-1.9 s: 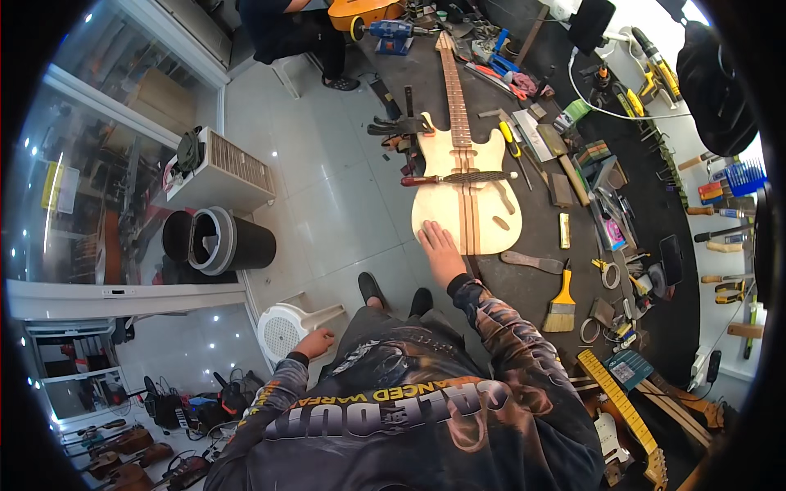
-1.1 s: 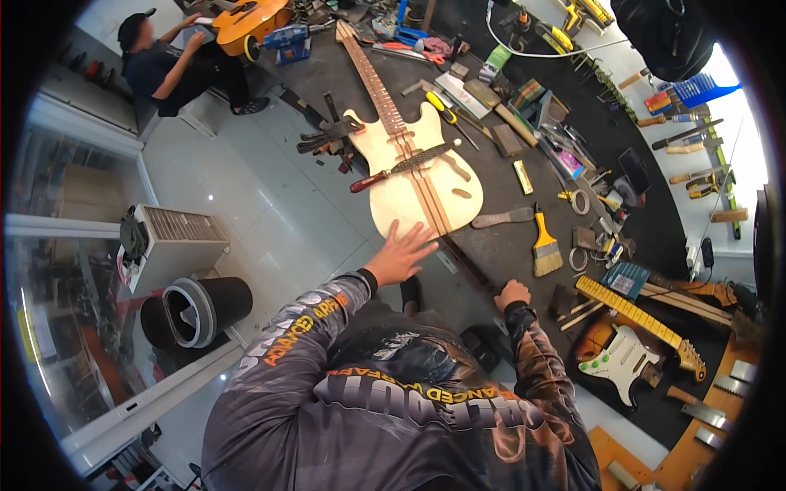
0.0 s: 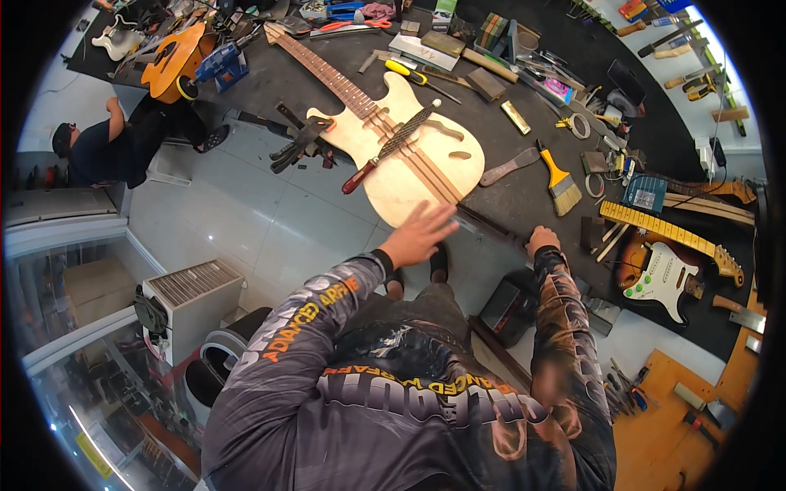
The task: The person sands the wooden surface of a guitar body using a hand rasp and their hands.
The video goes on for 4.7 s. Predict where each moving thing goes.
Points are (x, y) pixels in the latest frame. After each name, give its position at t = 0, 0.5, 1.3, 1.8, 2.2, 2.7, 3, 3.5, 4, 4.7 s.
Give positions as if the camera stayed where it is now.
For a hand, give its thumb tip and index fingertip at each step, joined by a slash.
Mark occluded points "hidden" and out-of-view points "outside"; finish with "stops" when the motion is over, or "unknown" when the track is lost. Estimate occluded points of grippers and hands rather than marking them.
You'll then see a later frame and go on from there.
saw rasp with red wooden handle: (397, 140) (399, 139) (398, 139) (405, 161) (375, 160) (397, 204) (414, 221) (422, 227) (431, 210) (438, 224)
left hand: (433, 244)/(453, 214) (382, 198)/(387, 177) (377, 171)/(371, 159) (375, 191)/(395, 203) (367, 200)/(375, 201) (396, 257)/(386, 243) (406, 269)/(399, 251) (411, 275)/(407, 254) (426, 265)/(422, 242) (431, 271)/(427, 249)
right hand: (525, 246)/(538, 235) (526, 245)/(538, 235) (525, 245)/(539, 234) (525, 245)/(539, 233) (529, 246)/(541, 234) (526, 227)/(534, 225) (457, 196)/(453, 176) (445, 189)/(438, 176) (450, 163)/(449, 159) (454, 174)/(452, 170)

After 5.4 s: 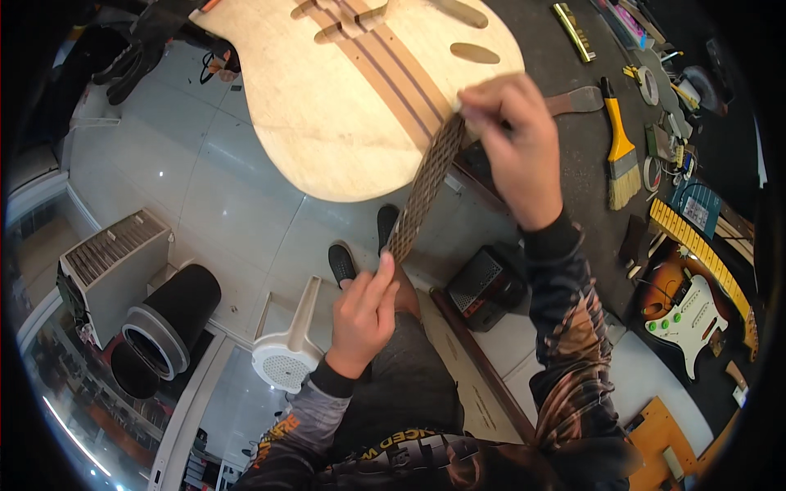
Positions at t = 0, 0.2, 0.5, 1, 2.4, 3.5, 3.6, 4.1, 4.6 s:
saw rasp with red wooden handle: (419, 200) (421, 151) (393, 156) (373, 170) (325, 167) (307, 141) (305, 140) (315, 199) (305, 165)
left hand: (385, 271)/(387, 236) (390, 248)/(390, 210) (372, 255)/(369, 216) (360, 260)/(353, 226) (323, 257)/(314, 222) (306, 240)/(297, 203) (310, 238)/(299, 199) (312, 270)/(301, 237) (304, 256)/(295, 224)
right hand: (468, 96)/(464, 87) (476, 56)/(472, 48) (445, 56)/(446, 47) (417, 68)/(421, 60) (349, 58)/(355, 51) (329, 36)/(341, 31) (326, 40)/(337, 36) (335, 84)/(341, 79) (322, 59)/(331, 58)

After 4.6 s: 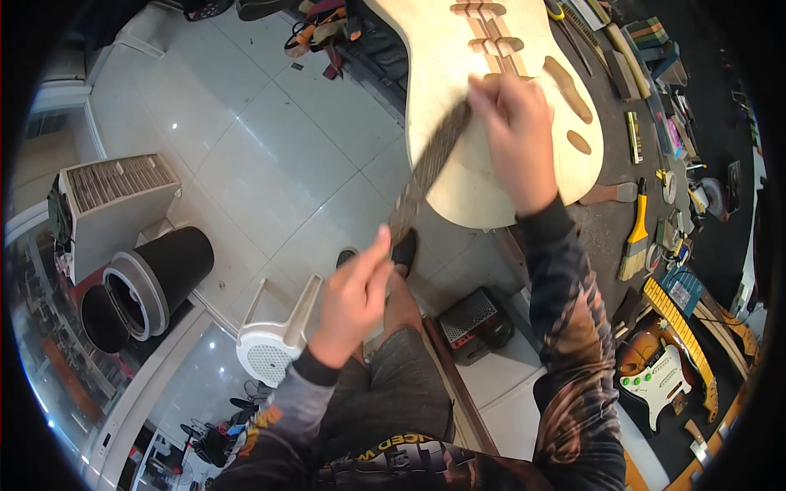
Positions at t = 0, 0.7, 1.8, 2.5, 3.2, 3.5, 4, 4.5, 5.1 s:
saw rasp with red wooden handle: (421, 180) (415, 221) (425, 204) (447, 170) (438, 151) (425, 188) (433, 148) (416, 210) (454, 158)
left hand: (380, 261)/(384, 229) (386, 281)/(385, 245) (397, 272)/(397, 234) (409, 257)/(412, 218) (391, 241)/(398, 203) (383, 263)/(387, 228) (390, 244)/(392, 208) (383, 273)/(385, 238) (409, 249)/(414, 210)
right hand: (471, 97)/(475, 99) (470, 121)/(474, 122) (484, 110)/(488, 111) (506, 95)/(510, 98) (498, 73)/(503, 81) (482, 106)/(488, 110) (485, 73)/(495, 85) (475, 118)/(488, 132) (512, 86)/(516, 90)

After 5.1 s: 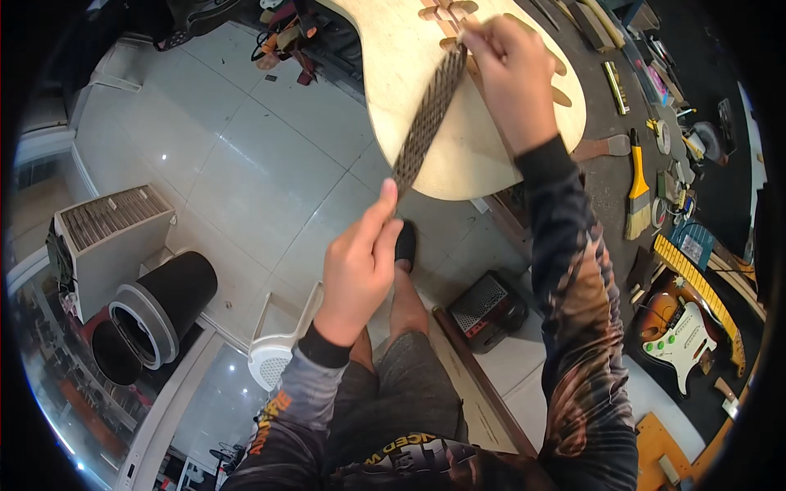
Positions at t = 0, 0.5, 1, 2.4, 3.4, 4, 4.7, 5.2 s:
saw rasp with red wooden handle: (420, 135) (416, 169) (426, 222) (471, 197) (457, 157) (446, 208) (242, 166) (404, 165)
left hand: (393, 238)/(390, 197) (388, 257)/(386, 221) (400, 282)/(400, 249) (440, 269)/(441, 234) (424, 249)/(425, 216) (404, 280)/(409, 247) (282, 234)/(273, 201) (378, 253)/(365, 218)
right hand: (467, 51)/(472, 56) (465, 77)/(474, 80) (477, 118)/(484, 124) (521, 111)/(525, 112) (504, 75)/(507, 78) (491, 117)/(497, 123) (399, 210)/(389, 165) (513, 98)/(516, 84)

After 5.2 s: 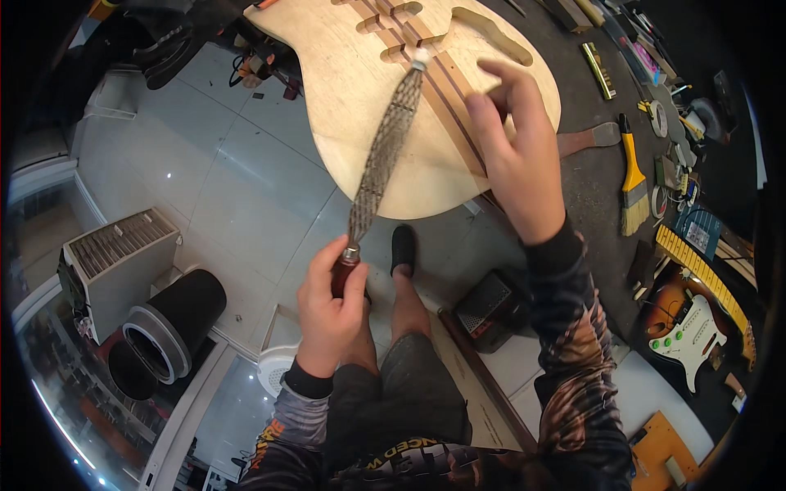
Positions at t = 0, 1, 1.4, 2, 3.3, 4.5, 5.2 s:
saw rasp with red wooden handle: (375, 179) (382, 164) (251, 186) (401, 197) (423, 174) (435, 184) (412, 198)
left hand: (355, 270)/(338, 237) (360, 262)/(351, 234) (272, 264)/(265, 243) (367, 268)/(359, 250) (405, 269)/(398, 235) (405, 273)/(405, 240) (388, 282)/(385, 251)
right hand: (473, 98)/(477, 81) (426, 62)/(434, 55) (344, 289)/(325, 260) (457, 100)/(460, 91) (464, 73)/(477, 79) (489, 85)/(495, 81) (458, 99)/(463, 89)

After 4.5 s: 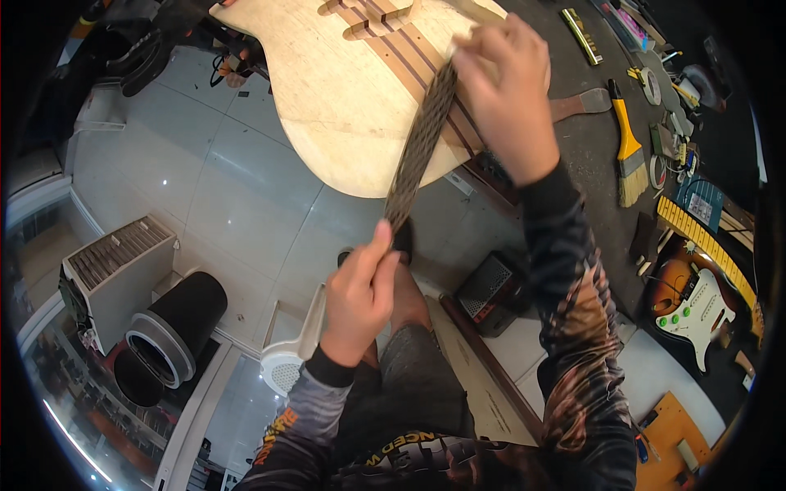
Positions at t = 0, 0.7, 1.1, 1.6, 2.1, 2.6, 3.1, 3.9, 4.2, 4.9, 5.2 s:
saw rasp with red wooden handle: (413, 162) (391, 178) (388, 192) (406, 208) (421, 154) (421, 184) (439, 187) (394, 175) (391, 211) (375, 209) (356, 153)
left hand: (391, 257)/(388, 223) (375, 268)/(368, 236) (375, 274)/(363, 241) (382, 289)/(371, 255) (398, 256)/(390, 223) (399, 274)/(387, 243) (411, 272)/(402, 238) (381, 273)/(369, 242) (373, 286)/(364, 261) (358, 285)/(347, 258) (363, 257)/(346, 226)
right hand: (460, 55)/(467, 51) (429, 73)/(434, 63) (432, 80)/(439, 70) (446, 100)/(455, 92) (468, 52)/(471, 45) (469, 82)/(470, 68) (482, 82)/(483, 68) (431, 73)/(437, 66) (424, 102)/(428, 92) (405, 93)/(413, 91) (385, 43)/(391, 39)

